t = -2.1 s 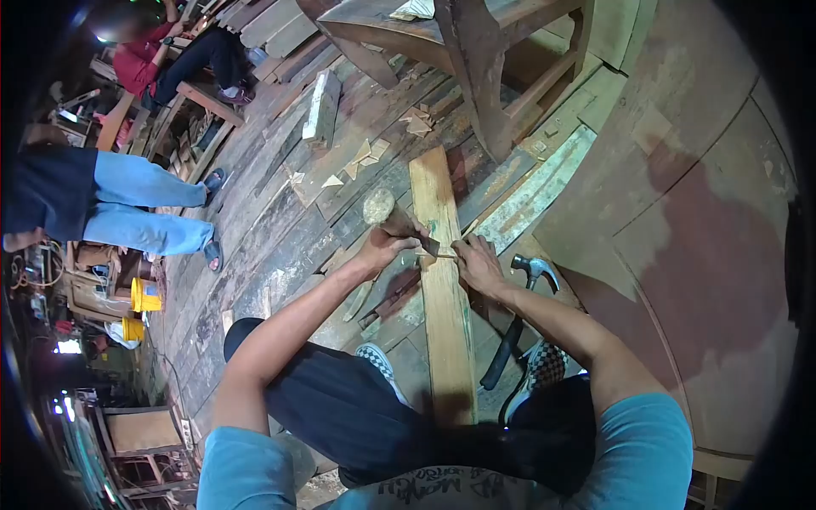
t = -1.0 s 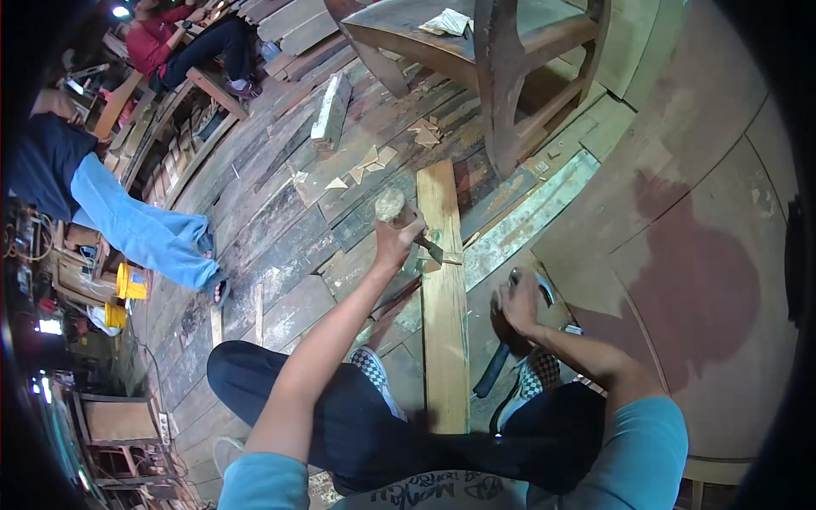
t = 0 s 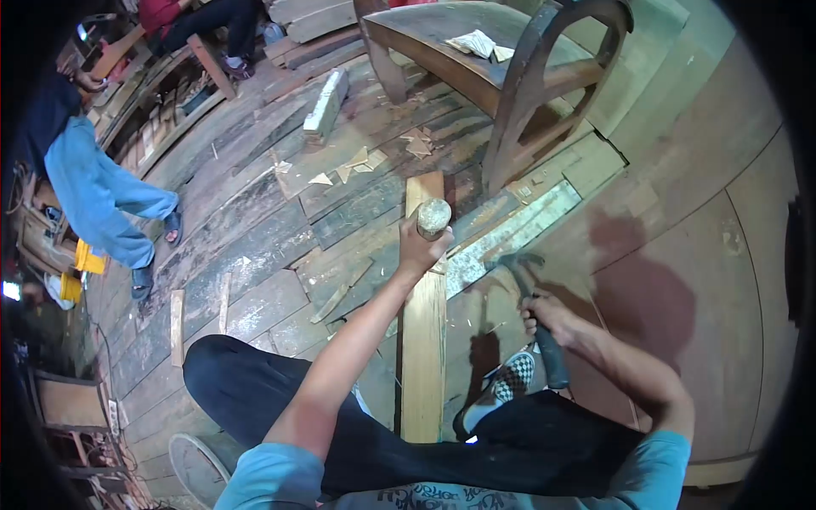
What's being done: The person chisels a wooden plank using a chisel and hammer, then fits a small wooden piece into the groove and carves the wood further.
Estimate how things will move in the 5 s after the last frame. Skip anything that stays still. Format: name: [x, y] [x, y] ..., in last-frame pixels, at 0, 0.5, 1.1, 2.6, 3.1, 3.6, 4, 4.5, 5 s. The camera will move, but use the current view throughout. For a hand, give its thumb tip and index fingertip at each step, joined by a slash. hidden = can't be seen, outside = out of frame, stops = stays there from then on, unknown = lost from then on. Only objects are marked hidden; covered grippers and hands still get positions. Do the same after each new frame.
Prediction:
claw hammer with black grip: [538, 319] [548, 239] [507, 241] [500, 235] [493, 243] [549, 164] [515, 229] [600, 179] [517, 235]
right hand: [519, 306]/[523, 303] [542, 283]/[535, 280] [509, 281]/[517, 286] [501, 275]/[502, 249] [503, 281]/[505, 274] [535, 222]/[527, 212] [520, 265]/[520, 264] [553, 226]/[549, 218] [526, 277]/[521, 273]

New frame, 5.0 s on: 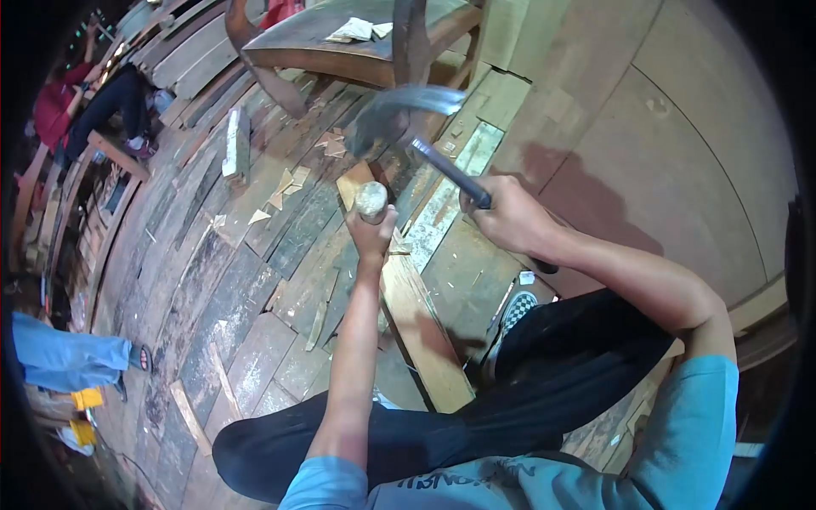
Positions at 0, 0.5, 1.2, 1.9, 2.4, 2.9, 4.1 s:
wooden-handled chisel: [371, 208] [370, 206] [376, 206] [367, 198] [337, 155] [338, 152] [340, 149]
claw hammer with black grip: [456, 176] [475, 173] [503, 96] [451, 168] [409, 132] [381, 120] [405, 81]
left hand: [392, 208]/[383, 204] [390, 206]/[382, 202] [392, 204]/[386, 206] [383, 196]/[374, 192] [354, 152]/[346, 149] [350, 150]/[344, 148] [357, 147]/[346, 143]
right hand: [482, 210]/[476, 209] [483, 199]/[475, 193] [482, 152]/[486, 155] [457, 199]/[458, 197] [414, 157]/[413, 150] [385, 142]/[388, 133] [392, 107]/[393, 103]

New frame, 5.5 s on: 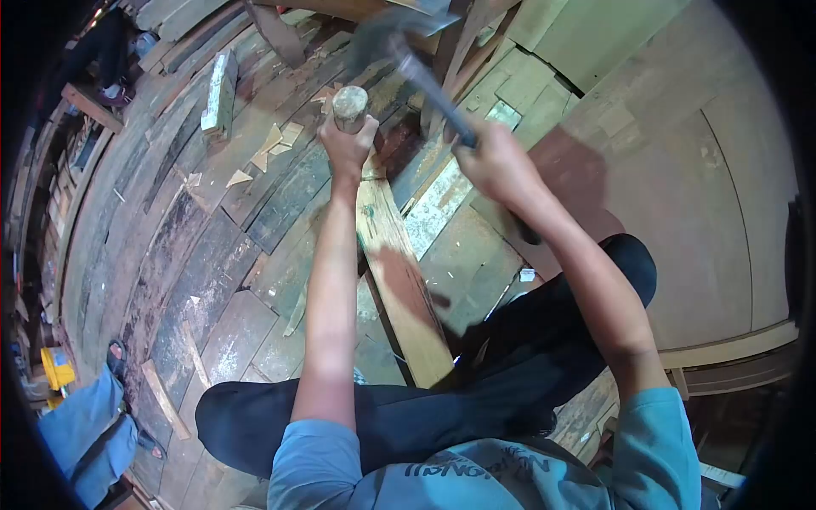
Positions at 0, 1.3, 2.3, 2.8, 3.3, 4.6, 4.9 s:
claw hammer with black grip: [449, 112] [445, 126] [486, 72] [565, 60] [439, 142] [453, 128] [474, 109]
right hand: [461, 145]/[454, 139] [459, 152]/[457, 144] [469, 117]/[464, 106] [506, 83]/[502, 75] [446, 162]/[443, 155] [463, 159]/[458, 152] [471, 142]/[471, 138]

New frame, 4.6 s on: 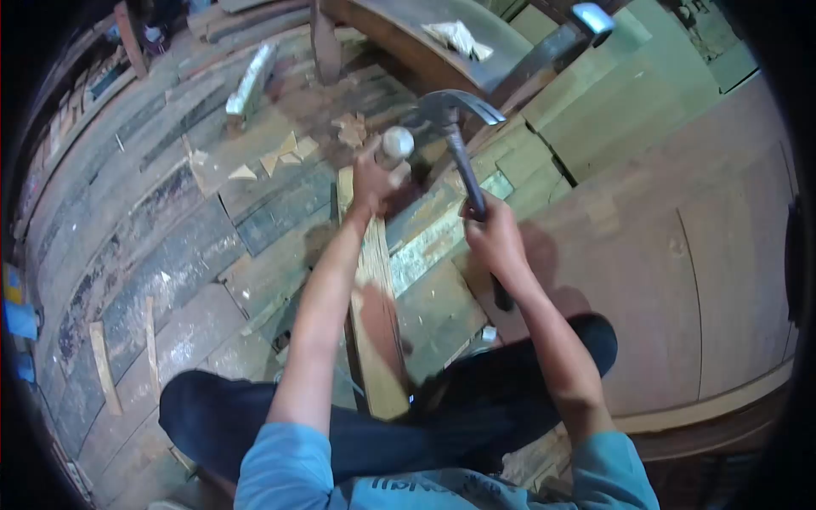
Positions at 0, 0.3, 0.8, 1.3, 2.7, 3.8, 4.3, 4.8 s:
claw hammer with black grip: [472, 189] [497, 178] [488, 194] [469, 184] [522, 170] [466, 198] [466, 202] [461, 188]
right hand: [473, 217]/[470, 210] [487, 205]/[486, 201] [491, 214]/[488, 195] [474, 188]/[468, 185] [529, 164]/[502, 199] [476, 201]/[475, 228] [465, 198]/[464, 233] [467, 187]/[466, 213]

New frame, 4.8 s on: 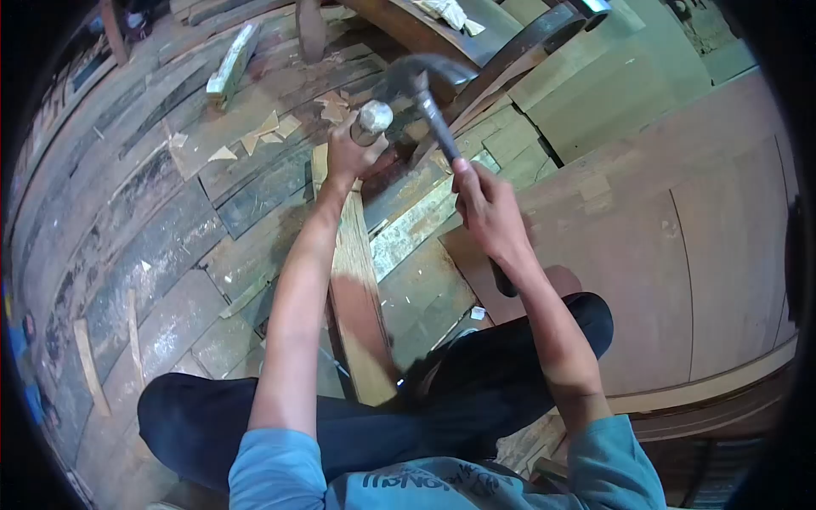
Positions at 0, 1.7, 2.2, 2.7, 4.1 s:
claw hammer with black grip: [454, 159] [575, 158] [441, 181] [440, 180] [447, 179]
right hand: [461, 159]/[459, 186] [544, 153]/[530, 151] [449, 176]/[448, 203] [478, 168]/[465, 187] [455, 175]/[449, 204]

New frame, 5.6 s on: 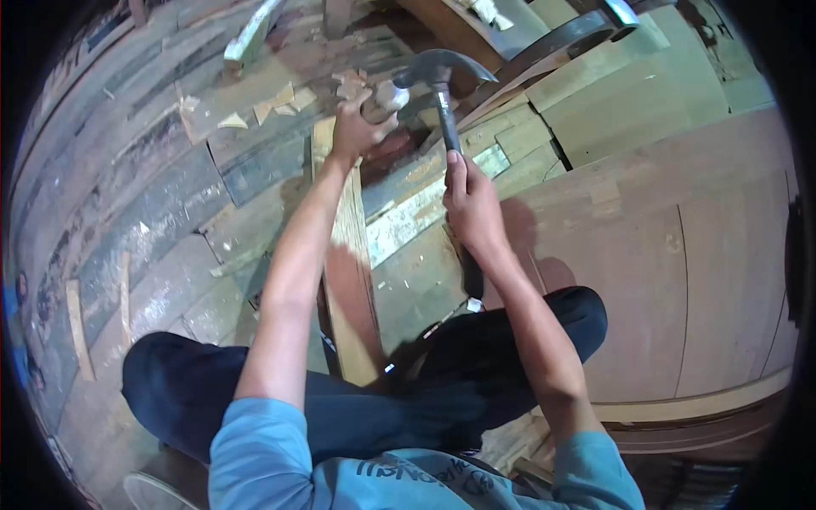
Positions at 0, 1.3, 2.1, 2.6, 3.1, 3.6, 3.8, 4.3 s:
wooden-handled chisel: [381, 105] [312, 104] [423, 134] [450, 140] [432, 131] [440, 130] [474, 149] [529, 226]
claw hammer with black grip: [454, 153] [477, 246] [458, 302] stops
small wooden piece: hidden [388, 157] [567, 188] [535, 207] [518, 215] [544, 222] [519, 217] [533, 226]
left hand: [398, 119]/[383, 93] [321, 77]/[316, 90] [351, 66]/[374, 96] [424, 41]/[408, 69] [417, 37]/[397, 50] [434, 50]/[430, 52] [483, 118]/[471, 87] [538, 244]/[532, 199]
right hand: [472, 152]/[465, 174] [462, 227]/[455, 250] [507, 206]/[516, 189] [483, 224]/[479, 230] [468, 228]/[469, 239] [518, 212]/[509, 191] [515, 199]/[489, 206] [528, 197]/[515, 223]

